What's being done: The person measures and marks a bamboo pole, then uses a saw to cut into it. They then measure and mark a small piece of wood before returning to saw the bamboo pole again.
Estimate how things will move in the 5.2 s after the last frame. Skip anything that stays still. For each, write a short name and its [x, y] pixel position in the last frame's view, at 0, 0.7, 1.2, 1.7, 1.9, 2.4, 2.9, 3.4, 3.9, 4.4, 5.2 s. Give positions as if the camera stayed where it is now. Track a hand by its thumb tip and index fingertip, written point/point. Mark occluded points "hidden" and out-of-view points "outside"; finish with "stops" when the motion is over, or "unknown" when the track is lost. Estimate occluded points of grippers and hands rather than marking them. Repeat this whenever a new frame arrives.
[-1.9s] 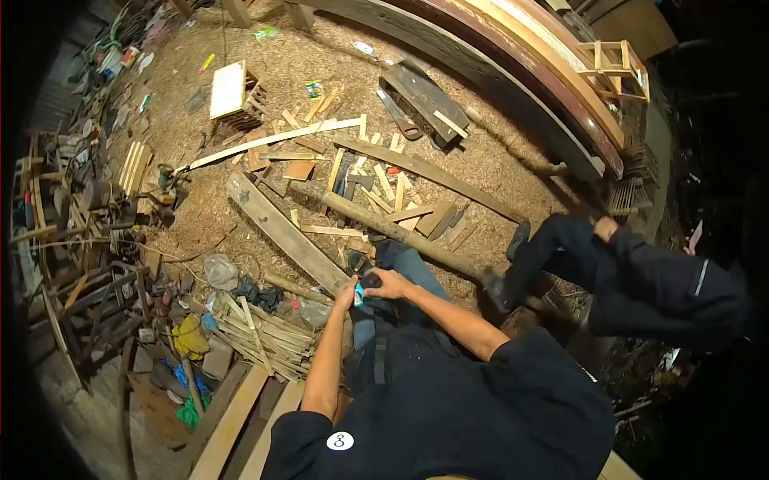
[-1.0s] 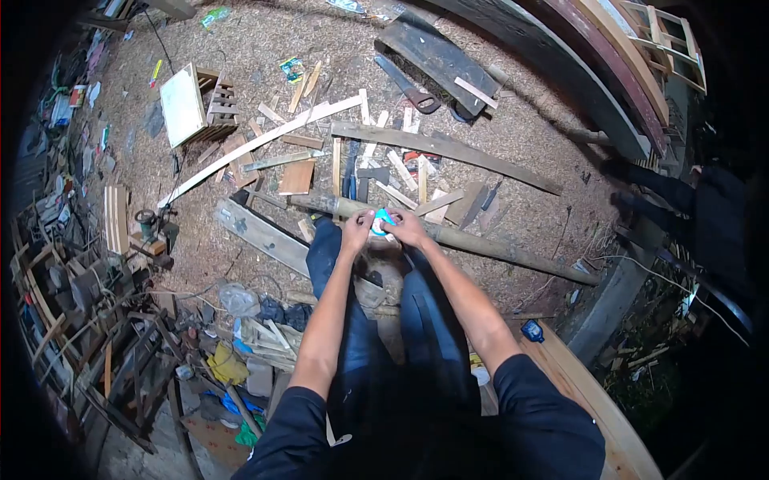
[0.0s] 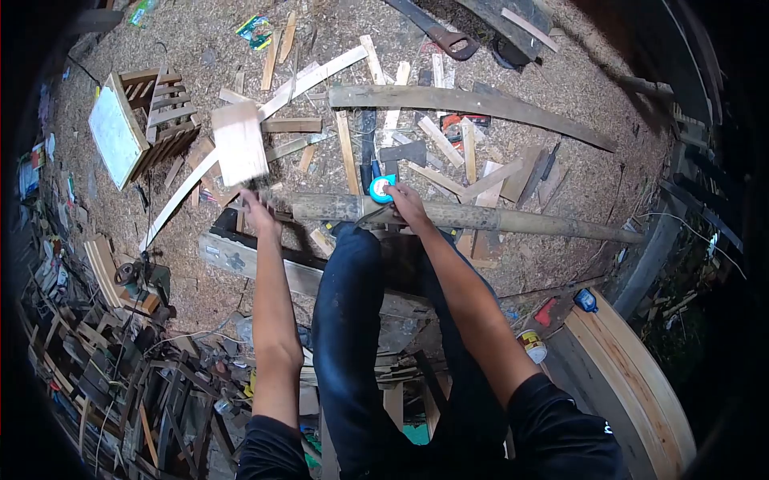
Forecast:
teal and pink tape measure: [382, 190] [401, 164] [406, 106] [429, 111] [429, 104] [397, 54] [380, 49] [335, 74] [328, 128] [337, 136] [360, 148]
bamboo pole: [463, 217] [480, 190] [480, 145] [493, 156] [493, 156] [493, 156] [493, 156] [480, 148] [481, 186] [470, 202] [469, 197]
hand saw: [435, 26] [435, 26] [435, 26] [435, 26] [435, 26] [431, 26] [429, 31] [420, 86] [410, 119] [427, 109] [429, 105]
small rectangular wooden board: [239, 143] [233, 111] stops
left hand: [245, 188]/[255, 190] [301, 148]/[288, 145] [327, 86]/[318, 71] [420, 102]/[409, 94] [426, 95]/[421, 94] [394, 45]/[387, 46] [375, 40]/[372, 40] [327, 67]/[320, 66] [316, 126]/[313, 117] [329, 131]/[325, 121] [351, 144]/[349, 130]
right hand: [383, 190]/[384, 193] [403, 164]/[403, 163] [405, 109]/[418, 100] [417, 119]/[429, 101] [413, 117]/[431, 100] [438, 50]/[453, 43] [447, 46]/[449, 39] [386, 132]/[400, 108] [393, 163]/[392, 152] [409, 151]/[410, 142] [376, 172]/[384, 146]

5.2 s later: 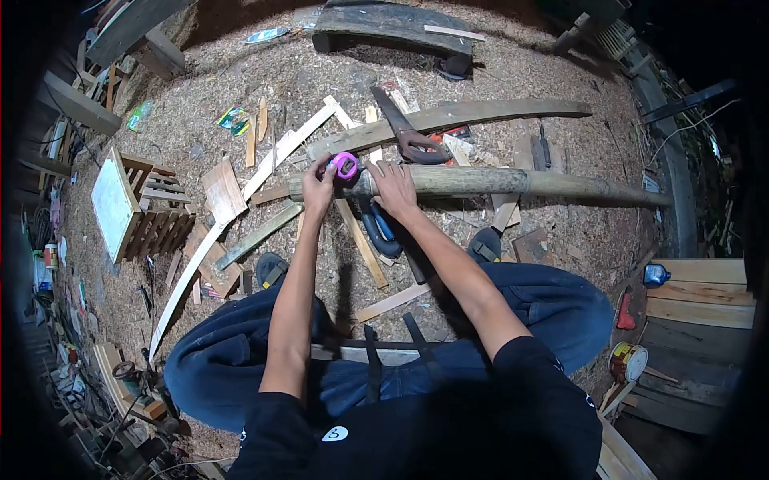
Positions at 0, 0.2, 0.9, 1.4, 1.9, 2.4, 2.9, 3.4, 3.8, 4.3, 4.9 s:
teal and pink tape measure: [345, 167] [355, 167] [337, 172] [316, 126] [331, 141] [274, 140] [235, 158] stops
bamboo pole: [481, 181] [480, 185] [483, 207] [478, 166] [467, 157] [467, 157] [467, 157] [500, 135] [541, 173] [592, 153] [589, 161]
hand saw: [405, 131] [405, 131] [405, 131] [405, 131] [399, 119] [313, 109] [260, 139] [267, 136] stops
left hand: [334, 163]/[329, 154] [344, 165]/[340, 155] [326, 166]/[325, 160] [302, 118]/[301, 114] [320, 137]/[318, 132] [261, 141]/[259, 139] [234, 162]/[229, 163] [314, 157]/[313, 167] [305, 172]/[311, 182] [373, 119]/[373, 131] [449, 123]/[443, 132]
right hand: [374, 199]/[371, 163] [362, 193]/[372, 154] [380, 234]/[377, 194] [386, 186]/[383, 150] [404, 148]/[424, 133] [332, 121]/[331, 104] [274, 136]/[270, 129] [484, 150]/[511, 149] [505, 174]/[510, 198] [563, 155]/[566, 179] [577, 158]/[576, 174]

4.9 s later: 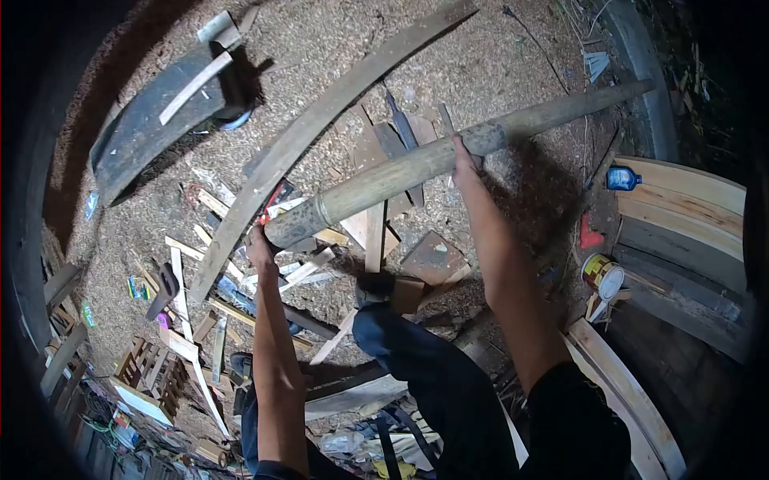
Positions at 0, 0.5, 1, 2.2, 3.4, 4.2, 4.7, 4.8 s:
bamboo pole: [469, 144] [462, 129] stops
low dark wooden bench: [162, 120] [162, 120] [162, 120] [164, 156] [226, 293] [222, 299] [226, 257] [227, 264]
short pale wood strip: [195, 86] [195, 86] [195, 86] [211, 101] [281, 255] [228, 253] [266, 236] [268, 235]
long weathered plank: [306, 126] [306, 126] [317, 136] [320, 105] stops
left hand: [255, 222]/[261, 219] [292, 184]/[285, 189] [233, 221]/[215, 216] [113, 216]/[119, 218] [191, 341]/[186, 340] [194, 344]/[196, 360] [157, 252]/[137, 250] [169, 265]/[146, 260]
right hand: [452, 131]/[463, 139] [397, 155]/[428, 132] [336, 180]/[345, 147] [182, 113]/[230, 92] [254, 274]/[280, 247] [213, 298]/[212, 270] [237, 268]/[256, 244] [238, 272]/[257, 253]

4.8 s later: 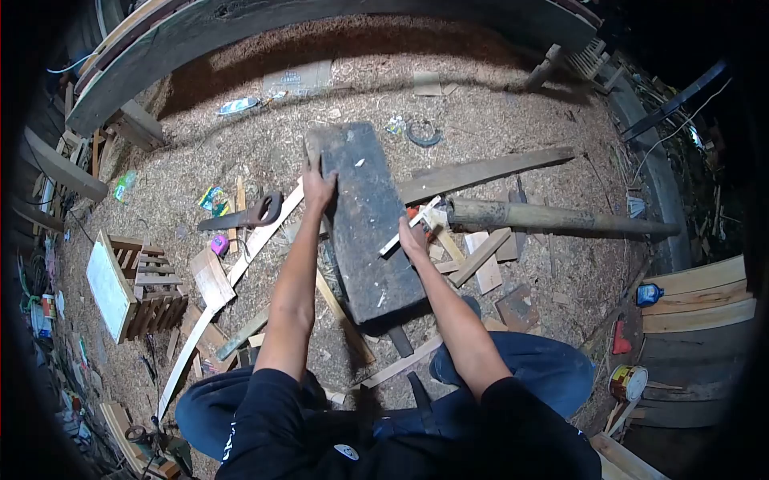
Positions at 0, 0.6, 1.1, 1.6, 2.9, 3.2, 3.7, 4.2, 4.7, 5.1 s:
bamboo pole: [559, 218] [559, 218] [559, 218] [559, 218] [545, 212] [517, 205] [490, 229] [463, 228] [453, 222] [436, 219]
low dark wooden bench: [367, 222] [358, 233] [355, 245] [357, 248] stops
short pale wood strip: [410, 226] [390, 241] [389, 261] [402, 242] [421, 272] stops
left hand: [335, 172]/[316, 152] [335, 230]/[315, 210] [331, 249]/[314, 228] [338, 251]/[323, 228] [448, 202]/[451, 188] [354, 209]/[358, 179] [317, 257]/[318, 216] [283, 251]/[281, 215] [284, 257]/[268, 218] [216, 274]/[203, 260]
right hand: [399, 218]/[410, 223] [377, 241]/[387, 241] [375, 265]/[396, 241] [391, 242]/[402, 238] [464, 221]/[479, 188] [376, 215]/[384, 179] [351, 258]/[340, 214] [313, 255]/[298, 215] [284, 259]/[276, 220] [232, 268]/[221, 249]

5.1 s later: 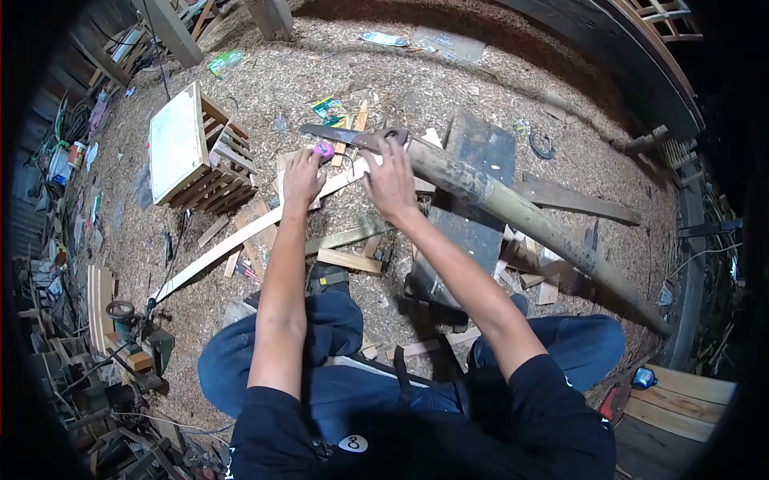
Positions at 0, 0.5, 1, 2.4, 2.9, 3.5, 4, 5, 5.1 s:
teal and pink tape measure: [323, 151] [316, 156] [318, 143] [515, 197] [515, 200] [545, 223] [530, 211] [526, 200] [526, 200]
bamboo pole: [535, 222] [535, 222] [535, 222] [551, 234] [555, 237] [571, 248] stops
left hand: [326, 175]/[321, 154] [302, 170]/[298, 162] [313, 126]/[313, 141] [411, 141]/[399, 139] [414, 142]/[403, 140] [503, 206]/[508, 195] [490, 210]/[508, 194] [485, 192]/[489, 172] [459, 164]/[455, 148]
right hand: [368, 173]/[370, 149] [323, 157]/[315, 143] [320, 153]/[325, 124] [518, 211]/[525, 195] [520, 213]/[527, 196] [547, 235]/[557, 218] [529, 221]/[534, 204] [534, 213]/[525, 203] [534, 212]/[525, 204]

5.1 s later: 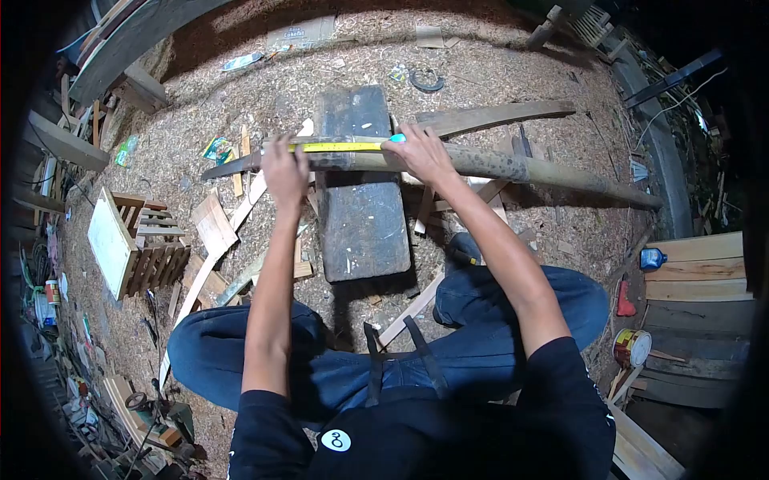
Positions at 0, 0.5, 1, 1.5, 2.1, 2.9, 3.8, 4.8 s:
teal and pink tape measure: [395, 142] [395, 140] [399, 146] [400, 149] [401, 150] [401, 150] [330, 209] [347, 192]
left hand: [299, 147]/[289, 135] [290, 153]/[274, 138] [369, 150]/[359, 138] [369, 149]/[359, 138] [373, 152]/[377, 141] [373, 157]/[381, 140] [363, 160]/[385, 141] [362, 178]/[383, 142]
right hand: [403, 150]/[389, 146] [403, 149]/[389, 144] [407, 156]/[390, 148] [407, 159]/[391, 141] [403, 161]/[392, 146] [405, 161]/[394, 146] [323, 219]/[325, 203] [402, 145]/[406, 137]

